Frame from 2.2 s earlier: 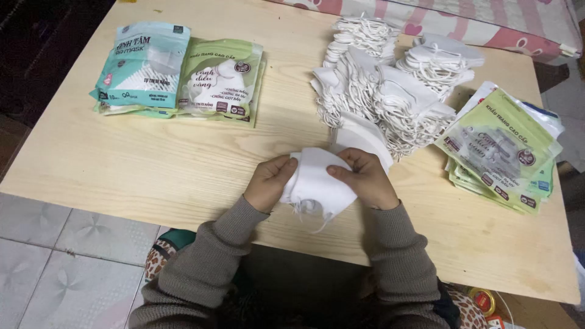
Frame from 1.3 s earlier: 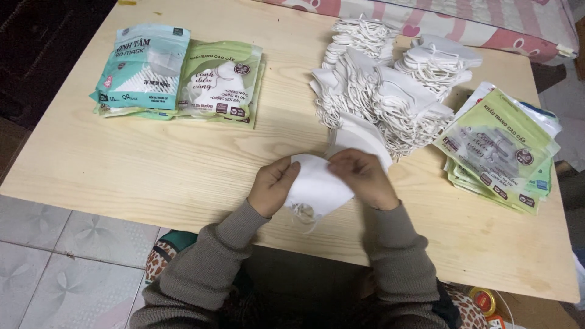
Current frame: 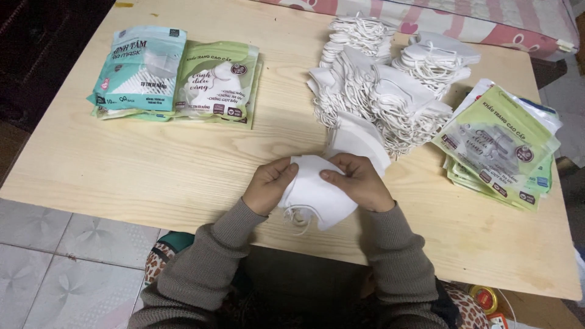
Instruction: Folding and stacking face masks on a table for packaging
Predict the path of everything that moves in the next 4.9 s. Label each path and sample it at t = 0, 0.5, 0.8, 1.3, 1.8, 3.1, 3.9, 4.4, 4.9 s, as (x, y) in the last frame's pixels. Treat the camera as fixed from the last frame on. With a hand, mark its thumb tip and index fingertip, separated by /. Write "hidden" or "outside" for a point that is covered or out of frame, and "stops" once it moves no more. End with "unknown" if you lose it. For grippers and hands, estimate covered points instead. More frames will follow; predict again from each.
white folded face mask: hidden (355, 144) (355, 144) (353, 147) (353, 147) (316, 187) hidden hidden hidden
white folded face mask: hidden hidden hidden hidden hidden (361, 144) (352, 147) (354, 154) (317, 191)
right hand: (323, 172)/(324, 169) (316, 173)/(318, 171) (350, 147)/(351, 144) (353, 159)/(360, 144) (363, 150)/(364, 147) (316, 166)/(320, 160) (345, 157)/(359, 139) (376, 135)/(379, 136) (316, 173)/(318, 165)

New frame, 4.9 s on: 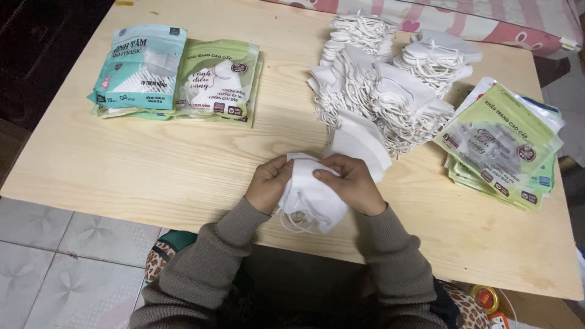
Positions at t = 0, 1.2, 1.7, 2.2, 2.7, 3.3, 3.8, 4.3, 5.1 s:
bunch of white face masks: (309, 192) (300, 176) (316, 195) stops
white folded face mask: (360, 143) (360, 143) (353, 147) (352, 147) (357, 150) (318, 188) hidden hidden hidden
white folded face mask: hidden hidden hidden hidden hidden (358, 136) (352, 147) (356, 147) (319, 188)
left hand: (294, 159)/(303, 154) (277, 151)/(284, 147) (299, 167)/(308, 154) (303, 178)/(312, 171) (299, 166)/(304, 164) (296, 166)/(301, 171) (302, 166)/(306, 170) (294, 165)/(300, 169) (298, 159)/(308, 170)
right hand: (317, 172)/(318, 164) (348, 154)/(358, 141) (350, 160)/(363, 140) (356, 155)/(360, 140) (379, 138)/(387, 134) (334, 161)/(335, 154) (349, 162)/(359, 143) (375, 142)/(385, 133) (316, 187)/(318, 159)

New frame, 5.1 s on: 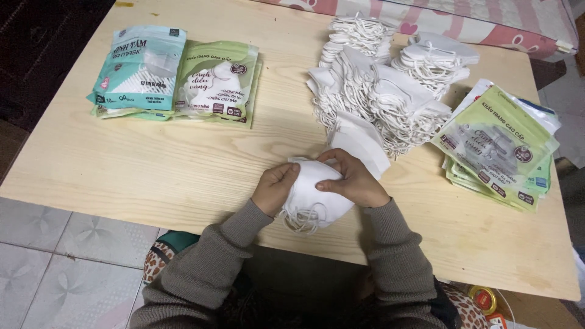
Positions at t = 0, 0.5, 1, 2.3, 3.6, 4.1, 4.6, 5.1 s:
white folded face mask: (359, 143) (359, 143) (351, 147) (383, 199) (315, 187) hidden hidden hidden
white folded face mask: hidden hidden hidden hidden (352, 148) (361, 154) (322, 192) (323, 192)
left hand: (297, 160)/(308, 171) (302, 166)/(309, 168) (299, 167)/(305, 165) (292, 163)/(302, 162) (296, 165)/(303, 159) (294, 164)/(302, 159) (296, 163)/(308, 162) (310, 171)/(316, 165)
right hand: (316, 188)/(317, 160) (314, 185)/(317, 161) (348, 161)/(360, 139) (363, 167)/(363, 169) (350, 166)/(360, 145) (382, 139)/(389, 135) (319, 175)/(322, 167) (316, 174)/(321, 168)

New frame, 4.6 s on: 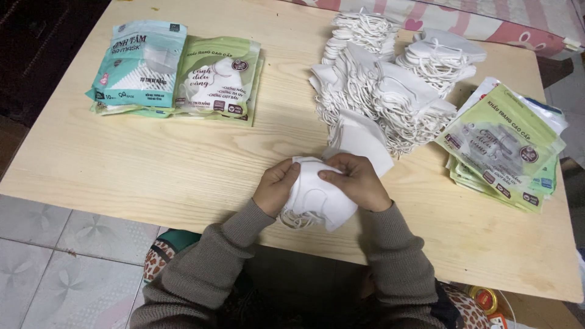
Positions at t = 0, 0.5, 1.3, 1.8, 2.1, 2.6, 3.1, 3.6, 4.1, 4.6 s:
white folded face mask: (363, 142) (363, 142) (363, 142) (356, 143) (363, 145) (318, 181) hidden hidden hidden hidden
white folded face mask: hidden hidden hidden hidden hidden (358, 138) (358, 138) (357, 143) (357, 147) (329, 183)
left hand: (297, 162)/(309, 160) (311, 169)/(317, 163) (302, 165)/(308, 162) (301, 164)/(308, 161) (298, 164)/(305, 161) (293, 156)/(302, 155) (297, 162)/(302, 157) (297, 173)/(298, 145) (296, 173)/(308, 166) (294, 157)/(307, 165)
right hand: (319, 173)/(323, 166) (317, 172)/(322, 166) (359, 159)/(379, 138) (374, 143)/(375, 141) (395, 135)/(398, 133) (332, 165)/(332, 160) (356, 153)/(366, 141) (354, 158)/(377, 138) (378, 139)/(386, 134) (340, 164)/(347, 156)

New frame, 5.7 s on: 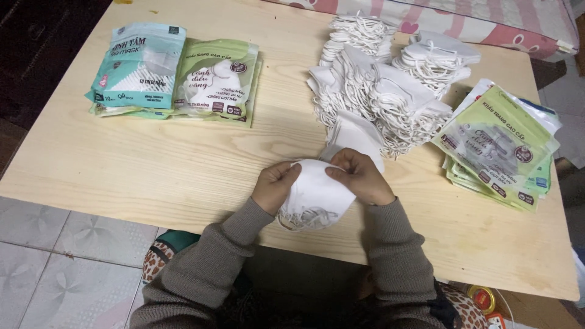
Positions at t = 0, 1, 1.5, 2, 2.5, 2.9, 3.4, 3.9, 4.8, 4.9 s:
white folded face mask: (357, 137) (352, 147) (328, 181) (321, 187) hidden hidden hidden hidden hidden hidden
white folded face mask: hidden hidden hidden (353, 139) (353, 139) (354, 142) (364, 149) (325, 191) hidden hidden
left hand: (300, 164)/(306, 166) (297, 165)/(304, 161) (294, 160)/(303, 158) (298, 164)/(305, 160) (297, 164)/(304, 160) (298, 166)/(304, 162) (298, 166)/(304, 162) (296, 162)/(304, 161) (301, 175)/(307, 160) (303, 178)/(310, 170)
right hand: (328, 170)/(331, 165) (362, 151)/(371, 145) (332, 170)/(335, 164) (346, 153)/(353, 149) (352, 162)/(371, 142) (352, 165)/(360, 154) (372, 147)/(386, 139) (327, 187)/(327, 176) (355, 163)/(372, 136) (358, 158)/(369, 143)

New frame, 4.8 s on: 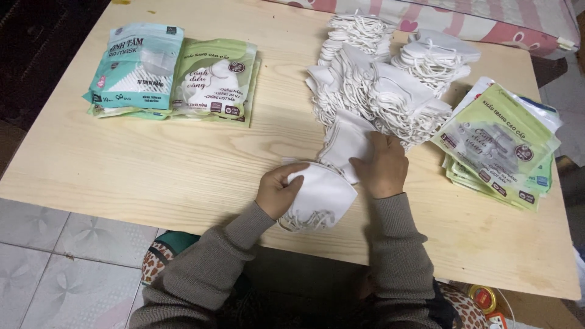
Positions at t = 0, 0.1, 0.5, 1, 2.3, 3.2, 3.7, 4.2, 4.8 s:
white folded face mask: (351, 143) (351, 143) (354, 146) (356, 144) (317, 187) hidden hidden hidden hidden
left hand: (300, 174)/(306, 160) (303, 178)/(309, 169) (301, 177)/(309, 168) (300, 177)/(308, 168) (298, 156)/(307, 165) (300, 161)/(308, 168) (298, 161)/(306, 168) (299, 164)/(306, 158) (303, 172)/(311, 166)
right hand: (355, 162)/(371, 135) (358, 158)/(369, 142) (367, 144)/(376, 136) (387, 134)/(388, 135) (315, 180)/(317, 156) (311, 178)/(307, 163) (312, 177)/(309, 174) (326, 174)/(326, 162) (323, 167)/(324, 162)

